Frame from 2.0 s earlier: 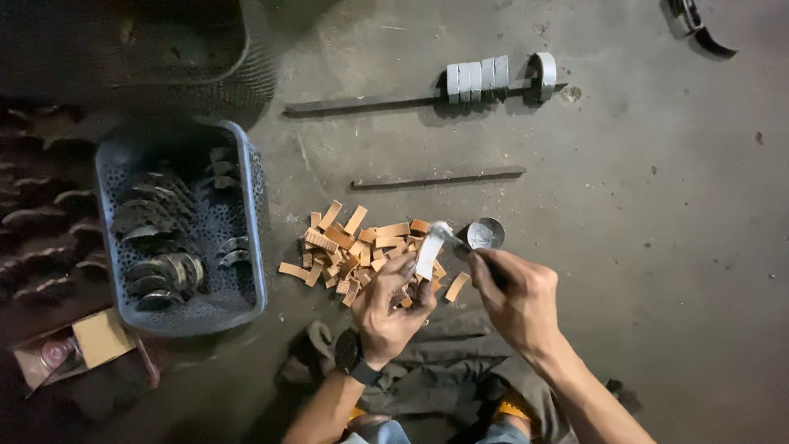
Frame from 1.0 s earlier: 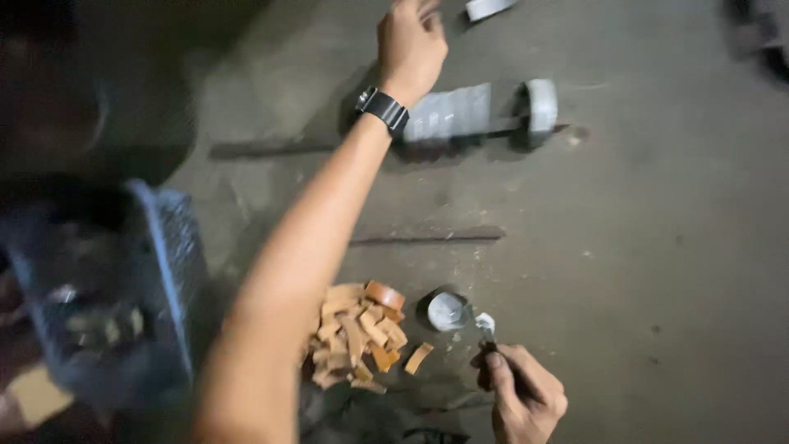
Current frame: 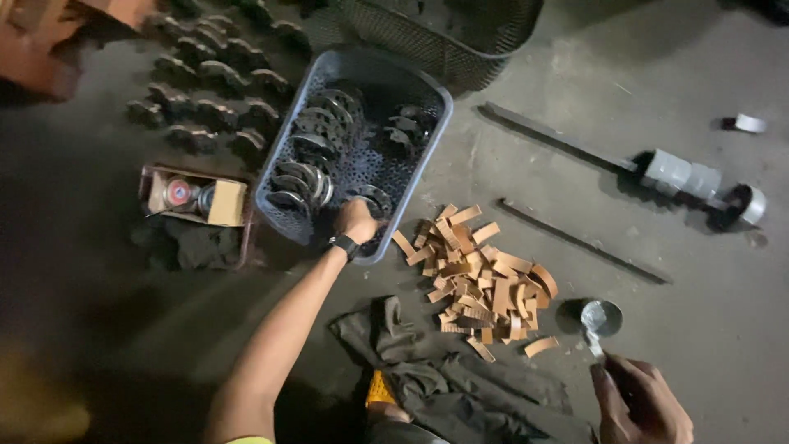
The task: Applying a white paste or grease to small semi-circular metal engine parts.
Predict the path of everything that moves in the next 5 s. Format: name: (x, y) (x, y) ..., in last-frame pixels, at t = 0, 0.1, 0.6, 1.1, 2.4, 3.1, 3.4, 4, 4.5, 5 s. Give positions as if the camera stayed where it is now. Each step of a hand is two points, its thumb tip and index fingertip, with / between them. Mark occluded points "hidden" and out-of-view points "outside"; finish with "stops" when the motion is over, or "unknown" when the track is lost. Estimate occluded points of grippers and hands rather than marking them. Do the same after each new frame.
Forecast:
small metal spatula: (598, 353) (610, 363) (687, 385) (649, 409) (672, 412) (652, 422) (646, 404) (623, 421) (642, 425) (651, 410)
semi-circular metal shoe: (362, 202) (363, 198) (568, 309) (620, 359) (609, 396) (601, 366) (596, 362) (602, 364) (602, 367) (594, 396)
left hand: (379, 221)/(367, 215) (368, 214)/(360, 218) (550, 358)/(557, 343) (618, 426)/(618, 403) (579, 430)/(590, 409) (590, 420)/(604, 395) (589, 418)/(602, 399) (589, 414)/(596, 386) (586, 415)/(593, 388) (565, 419)/(578, 404)
right hand: (601, 367)/(609, 359) (611, 373)/(625, 363) (703, 414)/(692, 408) (674, 433)/(653, 416) (697, 435)/(678, 422) outside/(663, 440) (677, 438)/(662, 421) outside/(639, 433) outside/(665, 443) (672, 432)/(659, 427)

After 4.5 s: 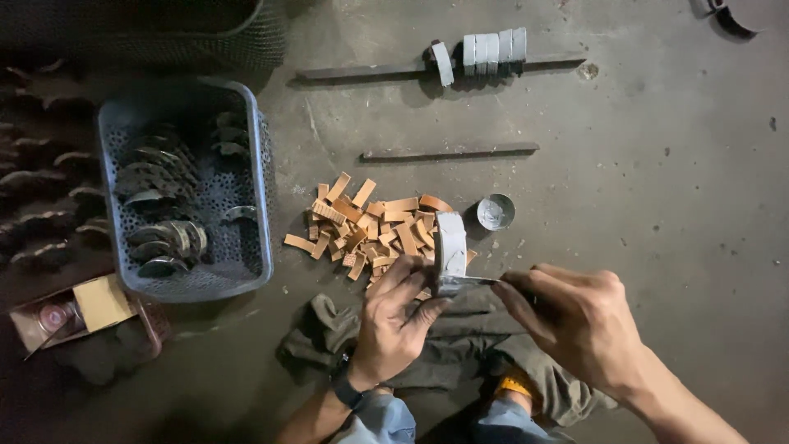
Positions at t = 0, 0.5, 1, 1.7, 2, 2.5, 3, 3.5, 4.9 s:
small metal spatula: (485, 281) (496, 264) (481, 287) (461, 285) (480, 277) (479, 274) (487, 266) (489, 240) (513, 316)
semi-circular metal shoe: (451, 252) (462, 278) (443, 258) (442, 253) (429, 246) (446, 263) (458, 285) (445, 273) (448, 270)
left hand: (444, 300)/(439, 274) (436, 313)/(436, 295) (439, 310)/(443, 299) (442, 302)/(443, 288) (435, 296)/(433, 284) (441, 312)/(431, 296) (436, 329)/(430, 307) (439, 325)/(441, 309) (418, 315)/(421, 295)
right hand: (497, 292)/(507, 284) (512, 272)/(510, 273) (502, 288)/(497, 272) (481, 297)/(478, 291) (501, 294)/(500, 284) (497, 285)/(497, 278) (503, 272)/(500, 272) (508, 256)/(505, 236) (524, 319)/(524, 309)

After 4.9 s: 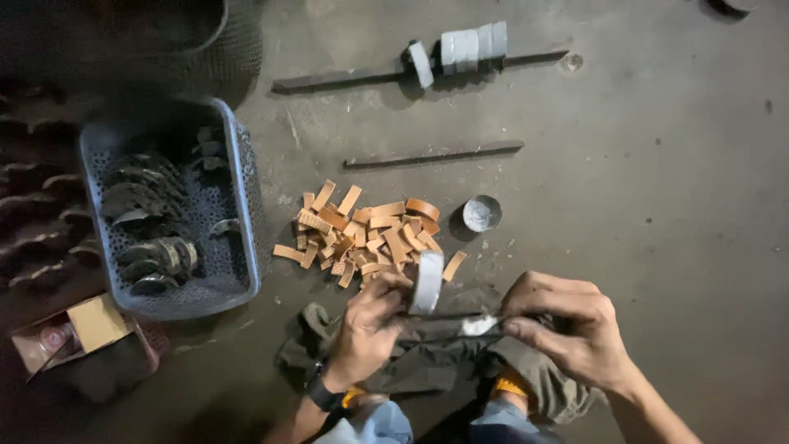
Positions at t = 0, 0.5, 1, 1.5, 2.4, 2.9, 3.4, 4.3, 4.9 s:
small metal spatula: (496, 326) (579, 286) (576, 276) (519, 214) (475, 230) (496, 273) (475, 299) (483, 299) (495, 298)
semi-circular metal shoe: (427, 282) (562, 59) (560, 36) stops
semi-circular metal shoe: (224, 227) hidden hidden hidden (222, 216) (383, 257) (449, 278) (444, 281) (437, 280)
left hand: (405, 323)/(406, 304) (548, 93)/(539, 97) (537, 80)/(530, 88) (243, 193)/(237, 196) (240, 219)/(244, 229) (395, 298)/(395, 279) (450, 326)/(444, 299) (443, 328)/(436, 302) (443, 324)/(442, 298)
right hand: (506, 329)/(506, 318) (581, 294)/(580, 295) (580, 282)/(579, 281) (529, 229)/(530, 221) (479, 245)/(485, 228) (510, 282)/(516, 262) (493, 308)/(490, 308) (508, 314)/(507, 303) (524, 316)/(514, 305)

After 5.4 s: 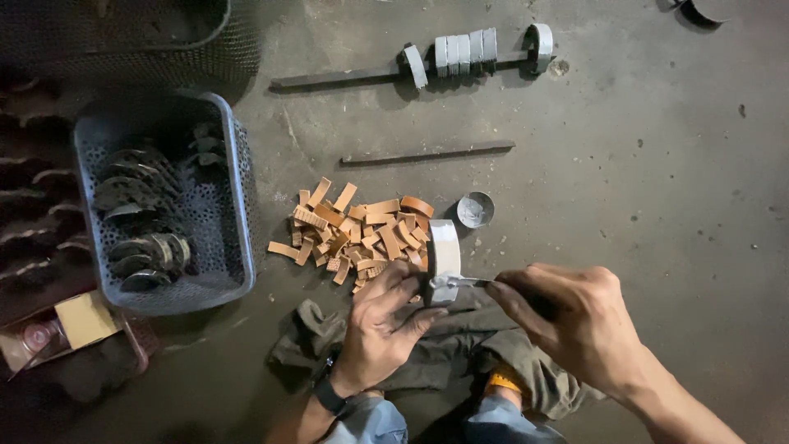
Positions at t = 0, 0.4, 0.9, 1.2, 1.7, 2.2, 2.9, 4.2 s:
small metal spatula: (480, 282) (483, 275) (506, 248) (490, 244) (575, 226) (547, 271) (517, 247) (462, 246)
semi-circular metal shoe: (444, 260) (457, 281) (440, 277) (439, 273) (492, 127) (519, 61) stops
tan curved lining strip: (417, 205) (417, 205) (417, 205) (417, 205) hidden hidden hidden (425, 227)
left hand: (439, 315)/(426, 292) (432, 324)/(428, 301) (430, 328)/(431, 310) (434, 322)/(439, 299) (476, 164)/(471, 168) (511, 92)/(500, 90) (424, 233)/(427, 224) (419, 267)/(393, 254)
right hand: (500, 297)/(497, 286) (502, 285)/(495, 279) (514, 271)/(503, 270) (502, 262)/(502, 247) (578, 248)/(574, 240) (552, 284)/(549, 280) (525, 259)/(530, 245) (477, 265)/(475, 261)

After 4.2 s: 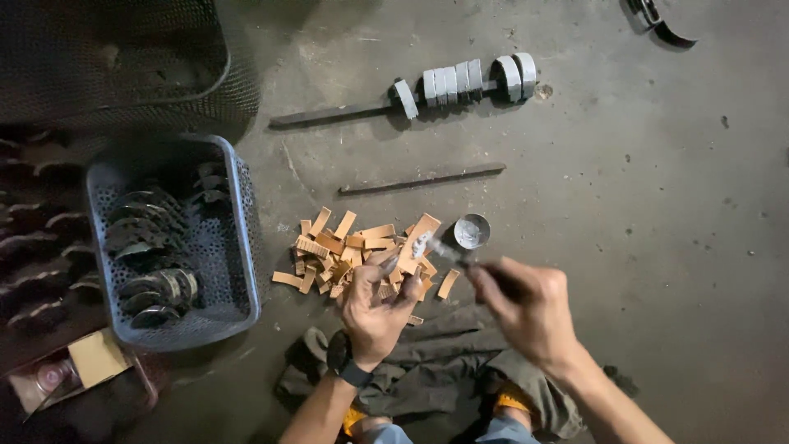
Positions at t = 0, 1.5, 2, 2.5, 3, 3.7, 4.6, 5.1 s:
small metal spatula: (457, 258) (454, 208) (436, 257) (424, 251) (442, 259) (444, 265) (503, 214) (497, 297)
tan curved lining strip: (419, 242) (428, 247) (413, 239) (413, 242) (404, 239) (419, 243) (409, 228) (470, 21)
left hand: (418, 280)/(393, 269) (417, 280)/(401, 254) (405, 273)/(384, 256) (407, 277)/(387, 257) (402, 273)/(378, 259) (413, 282)/(393, 267) (397, 256)/(384, 244) (462, 25)/(454, 19)
right hand: (473, 275)/(471, 272) (466, 233)/(459, 231) (450, 262)/(451, 281) (429, 263)/(432, 247) (457, 270)/(455, 264) (457, 271)/(454, 280) (512, 226)/(510, 231) (510, 308)/(507, 311)

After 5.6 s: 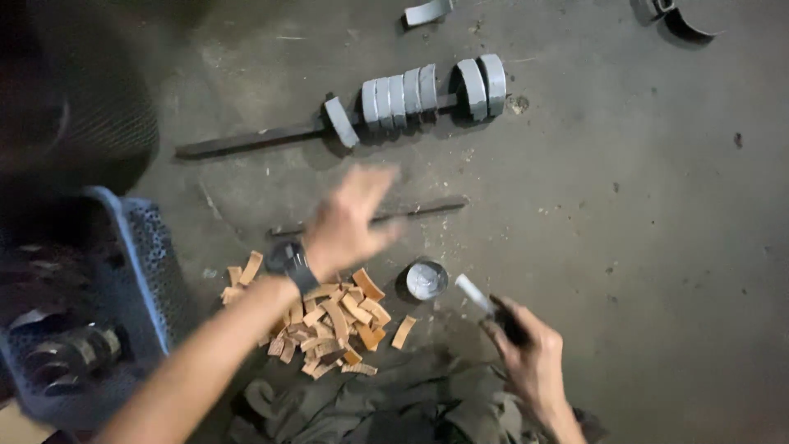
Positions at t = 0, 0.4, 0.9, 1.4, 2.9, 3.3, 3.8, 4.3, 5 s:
small metal spatula: (486, 305) (453, 283) (444, 272) (453, 286) (375, 362) (425, 311) (365, 318) (389, 321) (386, 327)
tan curved lining strip: hidden hidden hidden hidden (353, 336) (349, 349) (363, 364) (353, 317) (358, 326)
left hand: (402, 220)/(391, 169) (436, 296)/(423, 242) (424, 299)/(401, 242) (332, 254)/(338, 242) (353, 371)/(324, 370) (352, 379)/(324, 363) (355, 347)/(361, 309) (349, 351)/(328, 337) (357, 358)/(327, 360)
right hand: (493, 323)/(498, 304) (466, 292)/(469, 288) (455, 287)/(450, 292) (460, 297)/(467, 291) (391, 382)/(394, 370) (441, 338)/(436, 332) (379, 353)/(374, 335) (407, 336)/(401, 332) (401, 344)/(402, 333)

